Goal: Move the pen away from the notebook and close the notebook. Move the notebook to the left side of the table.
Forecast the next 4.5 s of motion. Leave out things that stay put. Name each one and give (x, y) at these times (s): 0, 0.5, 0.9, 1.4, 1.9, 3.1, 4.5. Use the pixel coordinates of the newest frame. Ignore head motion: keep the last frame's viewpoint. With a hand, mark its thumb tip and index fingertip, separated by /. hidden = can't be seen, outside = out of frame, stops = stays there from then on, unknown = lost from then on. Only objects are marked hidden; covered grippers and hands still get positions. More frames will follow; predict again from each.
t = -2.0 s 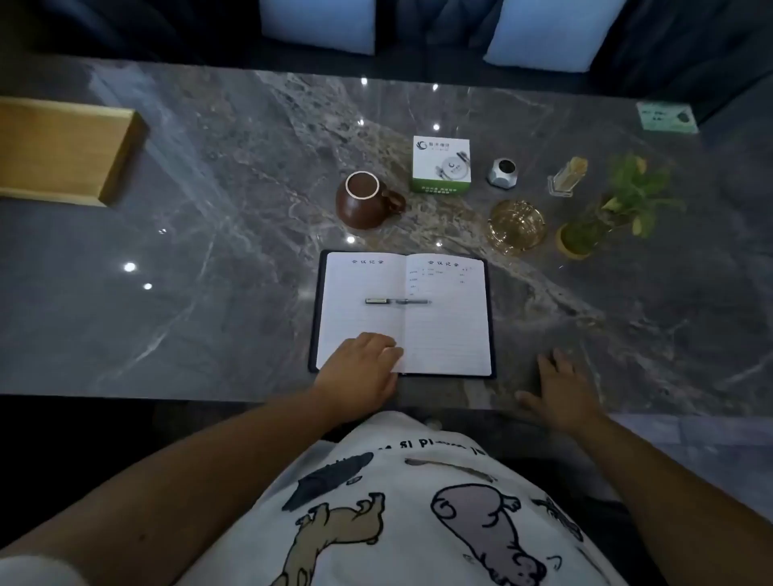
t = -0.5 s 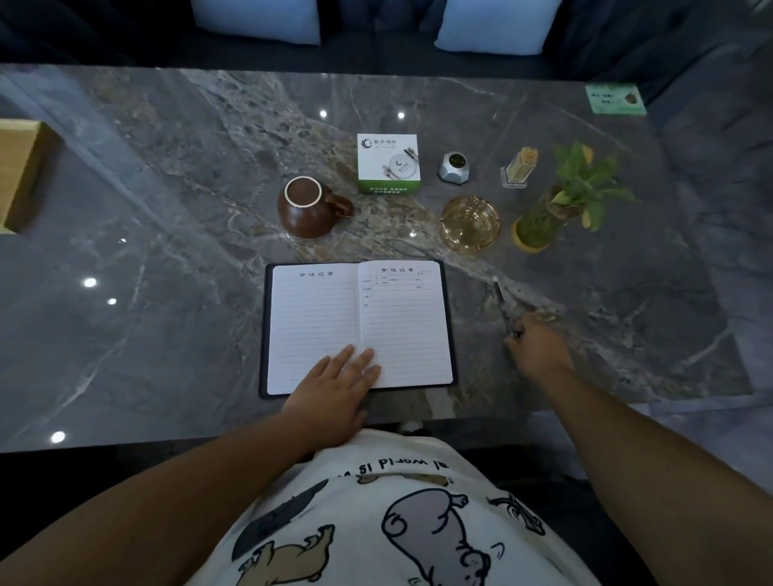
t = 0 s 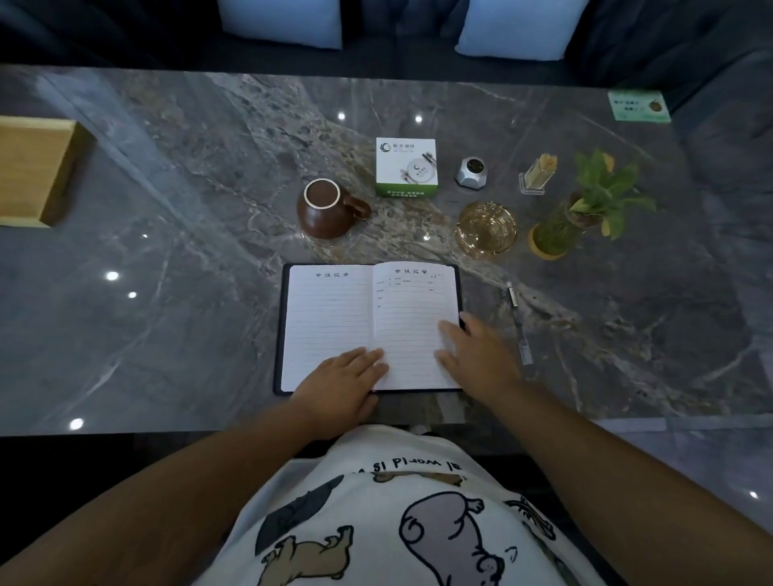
black notebook with gold lettering: (372, 326) (373, 327) (373, 324) (404, 327) (413, 327) (415, 326) (423, 326)
left hand: (377, 393)/(384, 357) (302, 341)/(293, 340) (296, 321)/(296, 318) (387, 314)/(377, 305) (411, 381)/(406, 333) (445, 331)/(423, 337) (441, 321)/(429, 328)
right hand: (441, 349)/(446, 322) (437, 351)/(444, 321) (444, 351)/(456, 317) (459, 342)/(453, 338) (459, 340)/(451, 338) (516, 336)/(531, 343) (518, 339)/(539, 347)

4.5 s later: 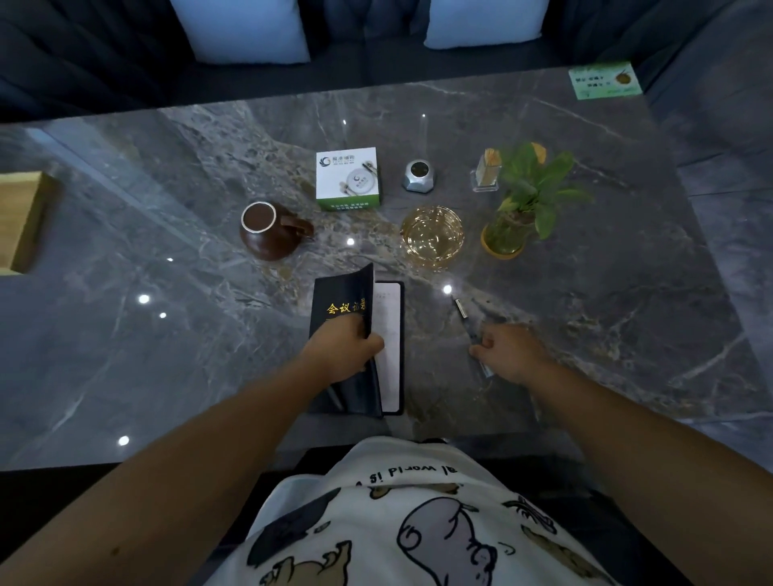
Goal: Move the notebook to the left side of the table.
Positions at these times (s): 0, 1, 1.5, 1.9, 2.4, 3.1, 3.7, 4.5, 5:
pen with metallic cap: (471, 332) (324, 316) (307, 335) (300, 336) (300, 336) hidden hidden hidden hidden
black notebook with gold lettering: (359, 344) (284, 343) (278, 342) (271, 342) (284, 342) (329, 342) (351, 338) (351, 341) (343, 345)
left hand: (377, 338)/(365, 345) (226, 328)/(242, 334) (222, 332)/(235, 340) (222, 330)/(233, 337) (228, 330)/(237, 342) (353, 322)/(333, 336) (378, 353)/(381, 328) (324, 363)/(323, 341) (314, 353)/(311, 346)
right hand: (471, 348)/(489, 355) (330, 340)/(334, 351) (309, 352)/(325, 344) (314, 352)/(320, 358) (403, 333)/(411, 338) (425, 347)/(437, 313) (426, 347)/(435, 313) (389, 352)/(401, 325) (387, 340)/(386, 347)

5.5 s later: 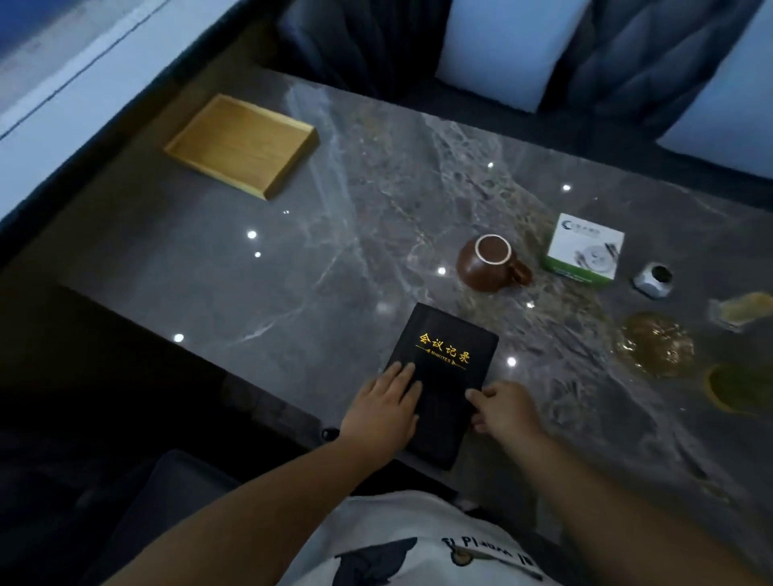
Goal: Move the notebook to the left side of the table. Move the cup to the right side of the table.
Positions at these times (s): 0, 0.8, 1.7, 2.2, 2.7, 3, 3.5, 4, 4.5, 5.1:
black notebook with gold lettering: (435, 382) (262, 287) (183, 246) (183, 244) (169, 236) (159, 233) stops
brown cup with white interior: (487, 262) (487, 262) (487, 262) (487, 262) (487, 262) (487, 262) (487, 262) (487, 262) (487, 263) (470, 312)
left hand: (416, 411)/(417, 376) (194, 297)/(195, 264) (126, 252)/(110, 232) (121, 250)/(108, 230) (123, 246)/(115, 227) (193, 273)/(187, 242) (308, 297)/(311, 252) (415, 304)/(422, 264) (468, 271)/(461, 234) (451, 327)/(458, 282)
right hand: (467, 391)/(472, 404) (246, 276)/(253, 281) (163, 234)/(166, 241) (157, 231)/(167, 241) (206, 237)/(219, 237) (275, 281)/(282, 253) (357, 310)/(379, 284) (468, 322)/(493, 299) (506, 277)/(531, 252) (477, 326)/(498, 291)

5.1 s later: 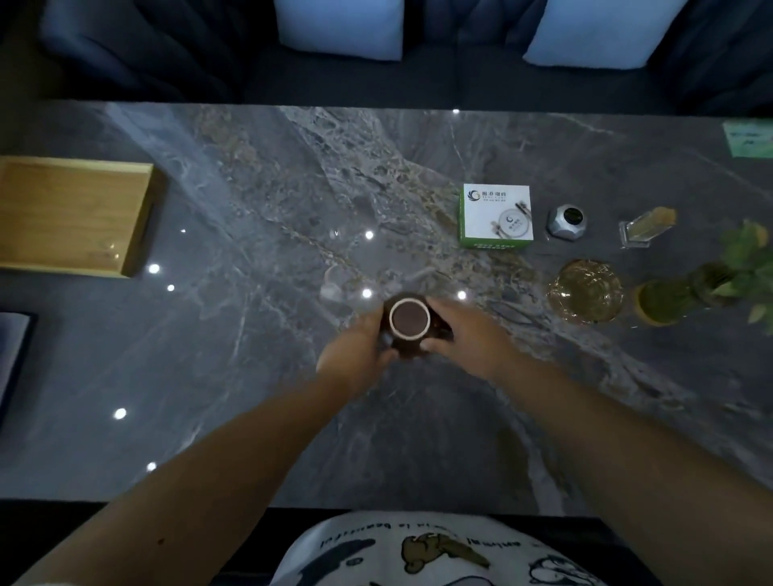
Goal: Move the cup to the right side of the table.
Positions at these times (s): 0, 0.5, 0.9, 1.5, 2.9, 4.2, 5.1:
brown cup with white interior: (408, 324) (406, 405) (404, 406) (407, 392) (412, 435) (541, 437) outside
left hand: (395, 352)/(385, 301) (388, 435)/(374, 381) (370, 387)/(360, 420) (384, 395)/(383, 403) (386, 463)/(381, 403) (497, 408)/(508, 410) outside
right hand: (421, 343)/(429, 294) (417, 433)/(425, 375) (457, 374)/(467, 401) (440, 391)/(444, 385) (452, 446)/(454, 433) (589, 429)/(582, 419) outside

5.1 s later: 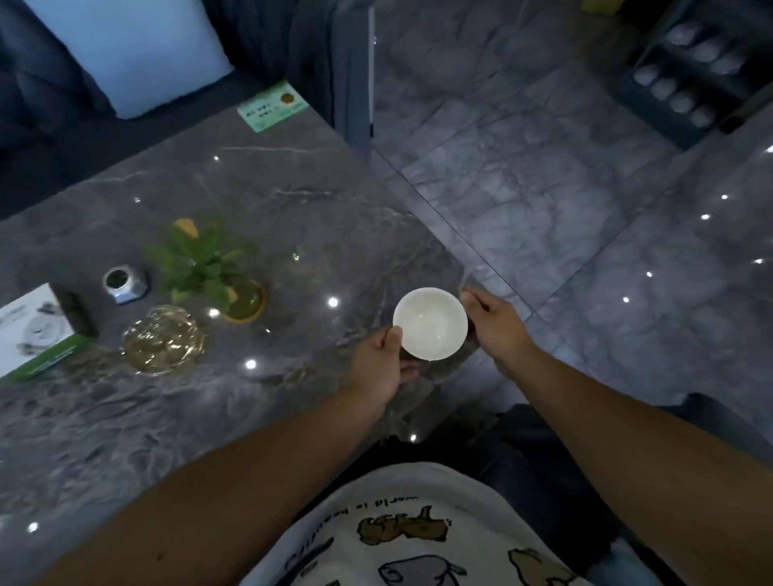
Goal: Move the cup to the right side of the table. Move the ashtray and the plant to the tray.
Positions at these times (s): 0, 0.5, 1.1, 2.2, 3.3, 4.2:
brown cup with white interior: (430, 324) (457, 305) stops
left hand: (397, 328)/(405, 327) (429, 311)/(432, 309) (434, 313)/(432, 308) (386, 347)/(377, 332) (130, 435)/(105, 399) (188, 362)/(115, 335)
right hand: (461, 295)/(455, 296) (486, 277)/(476, 282) (484, 271)/(478, 274) (481, 275)/(485, 292) (213, 372)/(247, 335) (221, 327)/(260, 291)

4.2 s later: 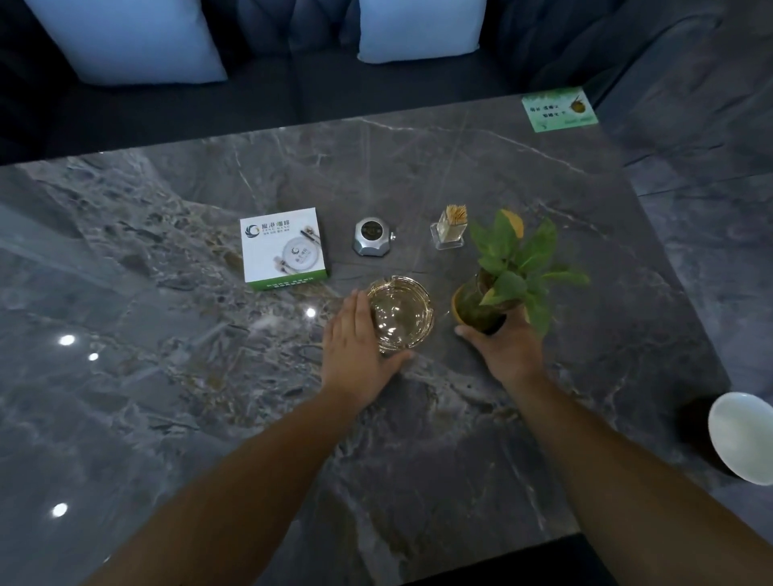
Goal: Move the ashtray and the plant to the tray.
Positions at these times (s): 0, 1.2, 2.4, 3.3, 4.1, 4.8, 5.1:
amber glass ashtray: (397, 314) (392, 320) (158, 369) outside outside outside outside
green plant in glass vase: (499, 286) (504, 282) (291, 252) outside outside outside outside
left hand: (414, 349)/(359, 289) (409, 357)/(352, 295) (201, 409)/(82, 364) outside outside outside outside
right hand: (454, 326)/(493, 303) (464, 324)/(502, 293) (281, 338)/(306, 273) outside outside outside outside

